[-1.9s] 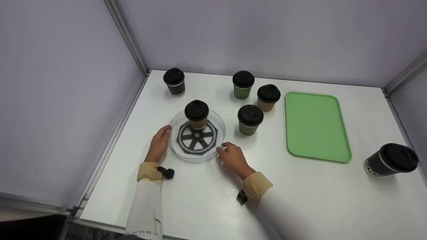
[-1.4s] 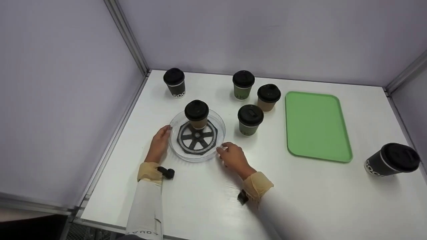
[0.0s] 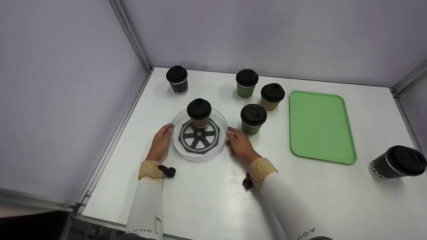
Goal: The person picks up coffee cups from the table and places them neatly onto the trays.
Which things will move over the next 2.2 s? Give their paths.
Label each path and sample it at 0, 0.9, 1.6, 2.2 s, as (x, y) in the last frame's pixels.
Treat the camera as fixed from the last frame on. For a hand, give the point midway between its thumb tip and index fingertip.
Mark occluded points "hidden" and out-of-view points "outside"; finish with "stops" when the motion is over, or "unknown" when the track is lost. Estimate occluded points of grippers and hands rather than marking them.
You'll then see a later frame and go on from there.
left hand: (173, 125) (161, 116) (166, 94) (176, 77)

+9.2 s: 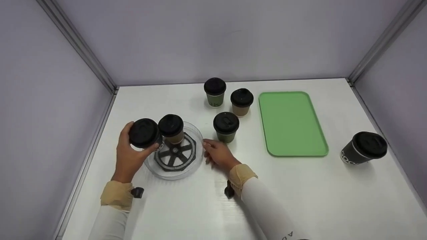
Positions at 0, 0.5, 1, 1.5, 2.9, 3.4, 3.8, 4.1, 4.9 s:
black coffee cup with white lettering and black lid: (147, 135) (154, 143) (168, 153) (170, 156) stops
left hand: (147, 132) (156, 141) (171, 150) (173, 153) (169, 153) (170, 152) (169, 152) (168, 152) (151, 151)

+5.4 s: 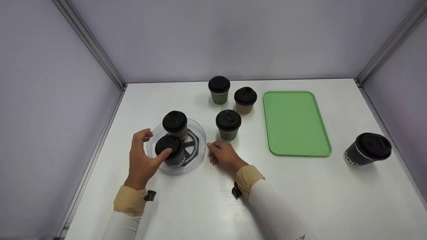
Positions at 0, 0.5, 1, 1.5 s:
left hand: (163, 138) (178, 128) (196, 123) (217, 121)
right hand: (209, 147) (221, 146) (247, 139) (285, 132)

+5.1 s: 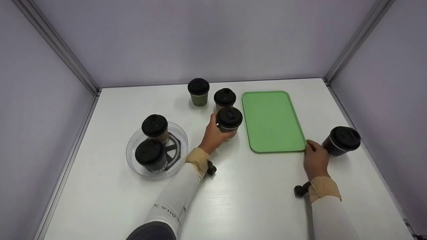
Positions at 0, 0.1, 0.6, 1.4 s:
green coffee cup with black lid: (229, 121) (231, 120) (241, 112) (255, 100)
left hand: (229, 120) (231, 119) (240, 110) (254, 100)

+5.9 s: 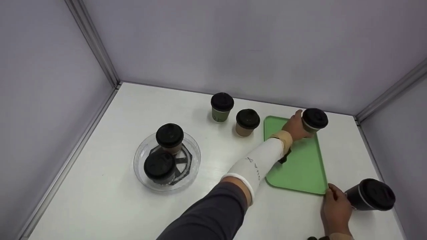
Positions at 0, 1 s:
left hand: (307, 121) (288, 133)

